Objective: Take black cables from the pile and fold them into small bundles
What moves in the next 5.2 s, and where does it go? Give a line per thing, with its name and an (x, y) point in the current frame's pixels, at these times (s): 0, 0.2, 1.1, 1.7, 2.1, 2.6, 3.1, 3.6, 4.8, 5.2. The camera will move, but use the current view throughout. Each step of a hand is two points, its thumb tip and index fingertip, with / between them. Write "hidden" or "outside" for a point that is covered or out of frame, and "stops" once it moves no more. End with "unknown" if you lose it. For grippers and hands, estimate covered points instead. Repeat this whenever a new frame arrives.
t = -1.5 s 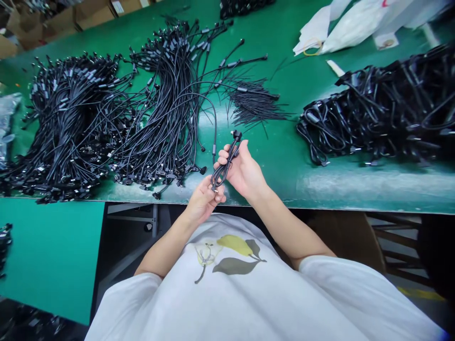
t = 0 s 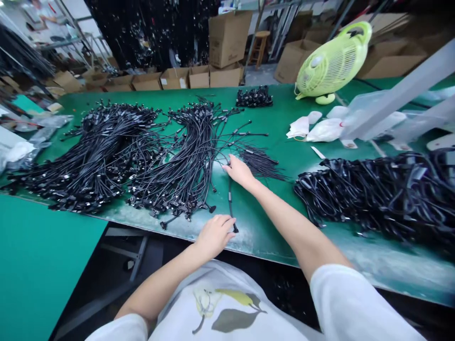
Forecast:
black cable: (227, 163) (229, 159) (244, 132) (225, 133) (219, 199) (204, 171) (219, 199) (220, 207) (221, 228) (226, 230)
left hand: (234, 235)/(238, 221) (212, 222)/(217, 210) (148, 155)/(147, 162) (154, 170)/(155, 172) (211, 206)/(209, 207) (156, 181)/(167, 179) (219, 213)/(222, 216) (209, 209)/(214, 218) (220, 230)/(219, 236) (228, 232)/(224, 242)

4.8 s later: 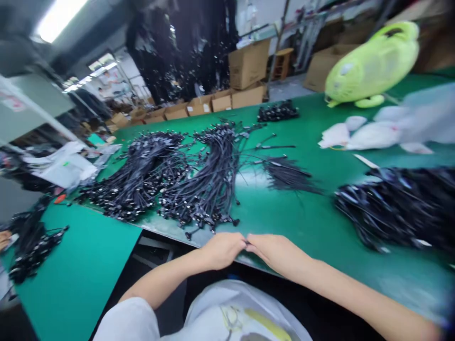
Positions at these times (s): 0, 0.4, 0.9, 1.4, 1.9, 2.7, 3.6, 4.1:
black cable: (246, 243) (255, 245) (252, 224) (255, 224) (249, 225) (238, 227) (261, 208) (388, 189)
left hand: (243, 243)/(244, 250) (252, 246)/(249, 257) (252, 224)/(254, 232) (247, 230)/(254, 224) (252, 242)/(247, 247) (235, 215)/(242, 230) (274, 220)/(270, 220) (291, 247)/(295, 244)
right hand: (247, 246)/(252, 252) (270, 217)/(271, 222) (288, 215)/(290, 219) (253, 238)/(253, 241) (251, 244)/(253, 251) (248, 230)/(248, 238) (280, 226)/(280, 227) (357, 195)/(378, 179)

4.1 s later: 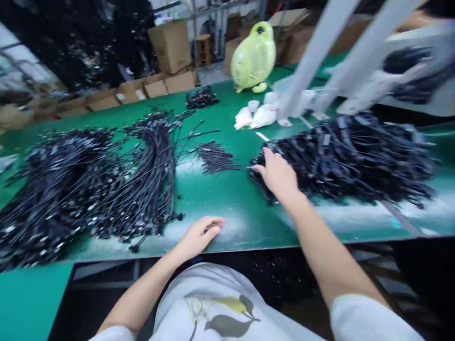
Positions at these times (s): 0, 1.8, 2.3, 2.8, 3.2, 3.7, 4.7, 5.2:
black cable: hidden (150, 212) (173, 226) (182, 224) (177, 221) (183, 236) (193, 245) (199, 241)
left hand: (217, 227)/(222, 222) (128, 235)/(147, 235) unknown
right hand: (253, 167)/(262, 153) (154, 195)/(166, 190) (181, 245)/(193, 239) (181, 205)/(185, 215) (184, 210)/(175, 205) (186, 200)/(171, 216) (197, 246)/(203, 243) (200, 245)/(205, 242)

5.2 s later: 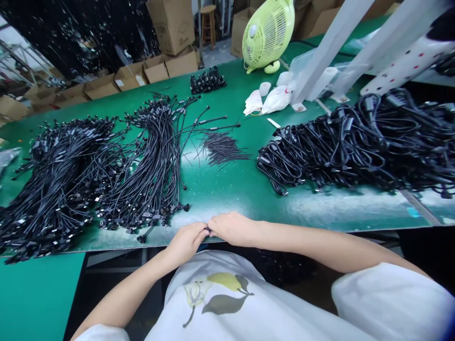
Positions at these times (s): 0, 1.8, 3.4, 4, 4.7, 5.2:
black cable: (208, 230) (201, 208) (188, 213) (200, 211) (227, 187) (286, 151)
left hand: (207, 230)/(208, 237) (197, 220)/(202, 212) unknown
right hand: (210, 234)/(214, 231) (197, 232)/(194, 231) (189, 219)/(194, 222) (203, 218)/(212, 228) (231, 192)/(230, 185) (289, 150)/(277, 153)

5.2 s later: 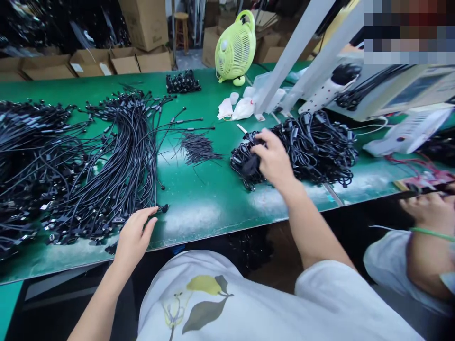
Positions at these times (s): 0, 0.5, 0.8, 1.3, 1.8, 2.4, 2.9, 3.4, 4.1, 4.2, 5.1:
black cable: hidden hidden (147, 167) (83, 117) (148, 218) (137, 227) (141, 215) (147, 220) (157, 230) (161, 228) (161, 223)
left hand: (156, 218)/(159, 208) (118, 192)/(115, 185) (118, 177)/(123, 176) (21, 230)/(31, 245) (136, 226)/(146, 225) (118, 226)/(128, 215) (125, 221)/(140, 228) (154, 228)/(164, 228) (163, 232)/(174, 229) stops
right hand: (257, 150)/(247, 153) (244, 146)/(234, 150) (157, 172)/(146, 172) (126, 72)/(135, 75) (145, 209)/(153, 208) (153, 233)/(160, 231) (141, 200)/(150, 201) (140, 204)/(143, 206) (145, 202)/(146, 205) (143, 203)/(148, 205) (147, 192)/(153, 197)

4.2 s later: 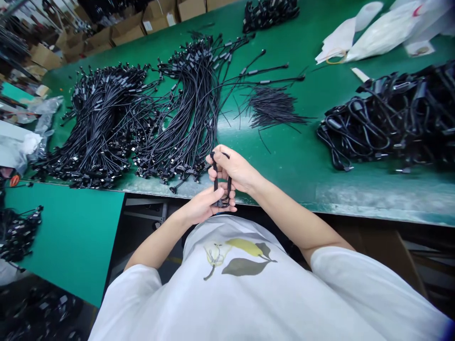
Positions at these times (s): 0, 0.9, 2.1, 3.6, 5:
black cable: (221, 180) (223, 176) (224, 176) (234, 169) (234, 175)
left hand: (225, 187)/(233, 188) (225, 184)/(232, 188) (225, 184)/(224, 187) (233, 174)/(231, 173) (237, 178)/(228, 187)
right hand: (211, 151)/(210, 158) (216, 140)/(218, 149) (226, 186)/(227, 175) (235, 179)/(235, 178) (257, 171)/(239, 170)

